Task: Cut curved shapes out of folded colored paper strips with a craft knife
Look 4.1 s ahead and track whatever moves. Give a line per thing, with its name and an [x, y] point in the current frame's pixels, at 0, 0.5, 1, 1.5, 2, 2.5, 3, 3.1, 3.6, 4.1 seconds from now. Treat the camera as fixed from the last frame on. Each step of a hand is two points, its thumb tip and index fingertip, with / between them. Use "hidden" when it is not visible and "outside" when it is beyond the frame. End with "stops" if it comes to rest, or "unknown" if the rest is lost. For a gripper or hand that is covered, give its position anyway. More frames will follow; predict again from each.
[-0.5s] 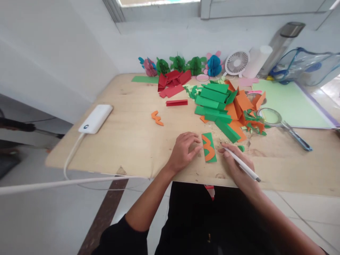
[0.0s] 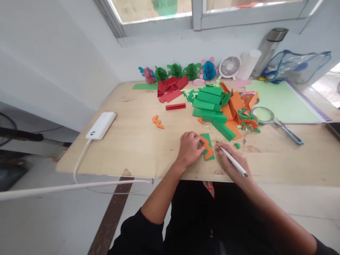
white pen-style craft knife: [233, 161] [233, 161] [236, 163] [250, 163] [247, 168] [244, 167] [243, 165] stops
orange curved paper template: [207, 147] [203, 147] [208, 150] [221, 146] [219, 151] [217, 150] [216, 148] stops
folded green paper strip: [208, 146] [208, 146] [208, 146] [208, 146] [209, 149] [190, 138] [170, 118] [166, 115] [162, 116] [162, 116]
left hand: [204, 148]/[204, 145] [197, 147]/[198, 147] [203, 148]/[202, 150] [197, 139]/[198, 136] [201, 138]/[202, 138] [183, 125]/[182, 123] [176, 119]/[174, 113] [176, 119]/[173, 113] [182, 111]/[182, 106] [202, 122]/[204, 122]
right hand: [220, 151]/[216, 146] [219, 152]/[215, 146] [217, 152]/[216, 146] [227, 150]/[228, 146] [225, 154]/[225, 151] [222, 155]/[223, 150] [221, 152]/[222, 149] stops

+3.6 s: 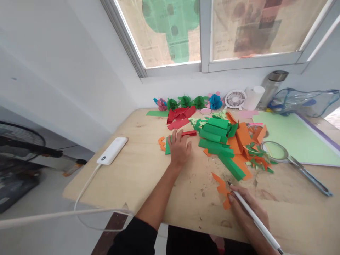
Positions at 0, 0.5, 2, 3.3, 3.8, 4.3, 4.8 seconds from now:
white pen-style craft knife: [256, 218] [256, 219] [258, 225] [271, 230] [266, 228] [248, 216] [230, 210]
orange curved paper template: [223, 189] [223, 189] [224, 194] [234, 192] [230, 192] [217, 189] [209, 191]
folded green paper strip: [220, 152] [220, 152] [214, 194] [195, 178] [205, 184] [208, 188] [208, 187]
left hand: [189, 143]/[189, 137] [208, 155]/[210, 156] [216, 205]/[213, 220] [195, 198]/[197, 205] [219, 216]/[221, 209] [204, 201]/[210, 196] [205, 200]/[208, 192]
right hand: [229, 196]/[229, 190] [231, 196]/[230, 191] [231, 201]/[232, 195] [241, 200]/[242, 196] [238, 199]/[239, 194] [224, 194]/[225, 188] [216, 191]/[214, 187]

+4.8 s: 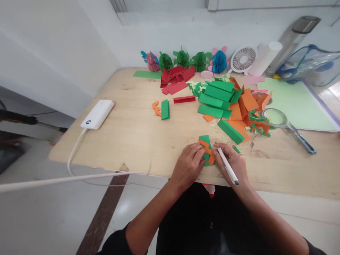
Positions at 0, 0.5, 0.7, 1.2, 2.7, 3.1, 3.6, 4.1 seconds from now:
white pen-style craft knife: [227, 166] [224, 171] [226, 175] [224, 177] [218, 172] stops
right hand: [215, 151]/[213, 149] [214, 156]/[211, 153] [214, 160]/[210, 155] [214, 160]/[210, 156] [212, 161]/[205, 151] stops

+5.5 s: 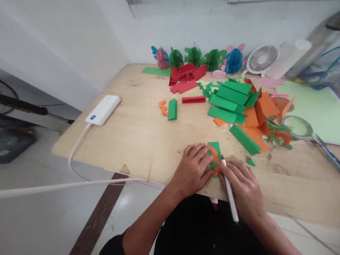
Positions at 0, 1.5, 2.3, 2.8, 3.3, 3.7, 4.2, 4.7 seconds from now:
white pen-style craft knife: [229, 190] [228, 191] [228, 192] [228, 192] [251, 159] [237, 147] stops
right hand: [222, 177]/[216, 164] [221, 177]/[214, 166] [221, 178]/[214, 166] [220, 178]/[213, 165] [225, 149]/[219, 147] [215, 143]/[215, 143] stops

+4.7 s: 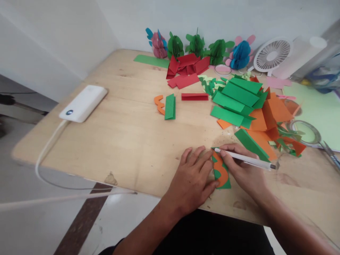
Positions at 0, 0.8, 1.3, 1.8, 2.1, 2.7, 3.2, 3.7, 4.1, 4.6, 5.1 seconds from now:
white pen-style craft knife: [245, 158] [252, 168] [258, 176] [260, 184] [264, 186] [247, 197] [246, 197] [246, 197] [246, 198] [239, 195] [239, 197]
right hand: [220, 151]/[219, 151] [226, 158]/[223, 158] [231, 165]/[228, 163] [233, 170]/[231, 168] [236, 171]/[233, 169] [229, 177]/[222, 166] [229, 177]/[222, 165] [229, 177]/[222, 166] [229, 178]/[222, 166] stops

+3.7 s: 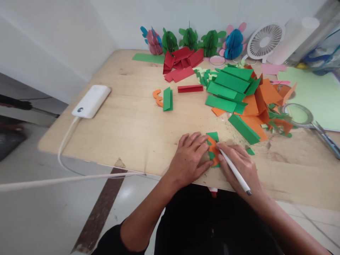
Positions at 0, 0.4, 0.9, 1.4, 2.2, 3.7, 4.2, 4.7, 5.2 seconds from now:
left hand: [213, 162]/[210, 151] [213, 162]/[210, 150] [215, 162]/[211, 150] [214, 162]/[211, 150] [215, 162]/[211, 151] [210, 163]/[210, 150] [206, 163]/[210, 151] stops

